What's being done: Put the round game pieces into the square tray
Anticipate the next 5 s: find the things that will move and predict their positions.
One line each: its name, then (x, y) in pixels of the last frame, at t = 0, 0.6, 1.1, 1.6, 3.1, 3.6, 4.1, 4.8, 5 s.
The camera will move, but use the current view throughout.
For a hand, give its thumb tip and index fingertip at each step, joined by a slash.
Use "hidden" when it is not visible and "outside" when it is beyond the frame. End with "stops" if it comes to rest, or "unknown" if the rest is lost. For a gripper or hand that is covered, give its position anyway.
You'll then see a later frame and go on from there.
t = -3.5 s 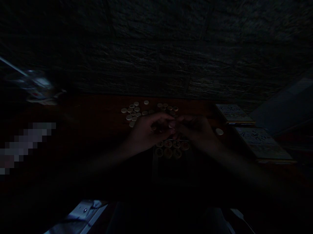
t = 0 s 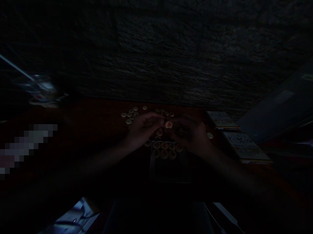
round wooden game piece with red character: (169, 125) (181, 151) hidden hidden hidden hidden hidden (180, 155) (180, 155)
left hand: (165, 121)/(165, 119) (166, 125)/(169, 129) (166, 126)/(168, 130) (160, 118)/(163, 122) unknown
right hand: (170, 130)/(168, 123) (188, 155)/(181, 152) (190, 158)/(180, 158) (191, 159)/(182, 160) unknown

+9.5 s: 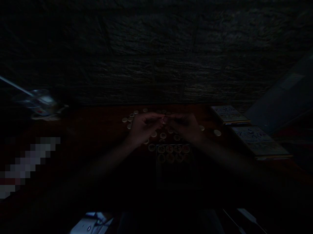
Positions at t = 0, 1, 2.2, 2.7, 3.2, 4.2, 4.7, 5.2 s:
left hand: (165, 121)/(165, 117) (166, 122)/(166, 114) (164, 118)/(165, 113) (164, 118)/(164, 114) (167, 123)/(164, 118) (165, 117)/(165, 121) (166, 120)/(167, 123) (166, 120)/(167, 124)
right hand: (164, 120)/(161, 121) (164, 121)/(161, 117) (164, 118)/(162, 116) (165, 117)/(163, 117) (165, 118)/(163, 115) (163, 126)/(161, 117) stops

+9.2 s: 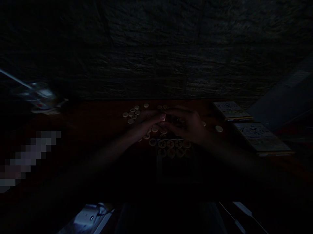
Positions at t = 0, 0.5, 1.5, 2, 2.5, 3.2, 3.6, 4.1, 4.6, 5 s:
left hand: (166, 115)/(167, 121) (167, 116)/(167, 121) (167, 115)/(168, 119) (167, 115)/(169, 120) (167, 116)/(168, 121) (167, 116)/(168, 117) (167, 118)/(165, 115) (168, 120)/(167, 115) (165, 114)/(164, 111) (168, 116)/(167, 109)
right hand: (163, 124)/(161, 116) (164, 124)/(161, 116) (165, 123)/(160, 114) (165, 124)/(160, 115) (166, 123)/(161, 113) (165, 122)/(161, 114) (166, 119)/(162, 113) (165, 117)/(164, 115) (166, 117)/(163, 113) (165, 122)/(163, 114)

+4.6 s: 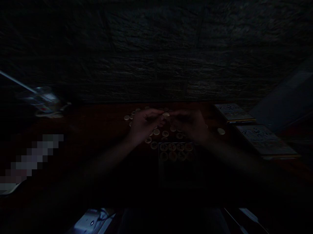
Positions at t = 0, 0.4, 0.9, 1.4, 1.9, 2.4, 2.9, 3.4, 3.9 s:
left hand: (166, 117)/(166, 113) (169, 119)/(168, 112) (170, 119)/(170, 120) (170, 119)/(170, 120) (170, 120)/(169, 120) (168, 118)/(168, 116) (168, 119)/(168, 115) (171, 123)/(172, 115) (171, 124)/(174, 116)
right hand: (168, 120)/(165, 116) (166, 125)/(164, 117) (167, 124)/(164, 115) (166, 125)/(162, 117) (166, 126)/(161, 117) (168, 120)/(164, 115) (166, 117)/(167, 117) (164, 118)/(168, 120) (163, 121)/(168, 122)

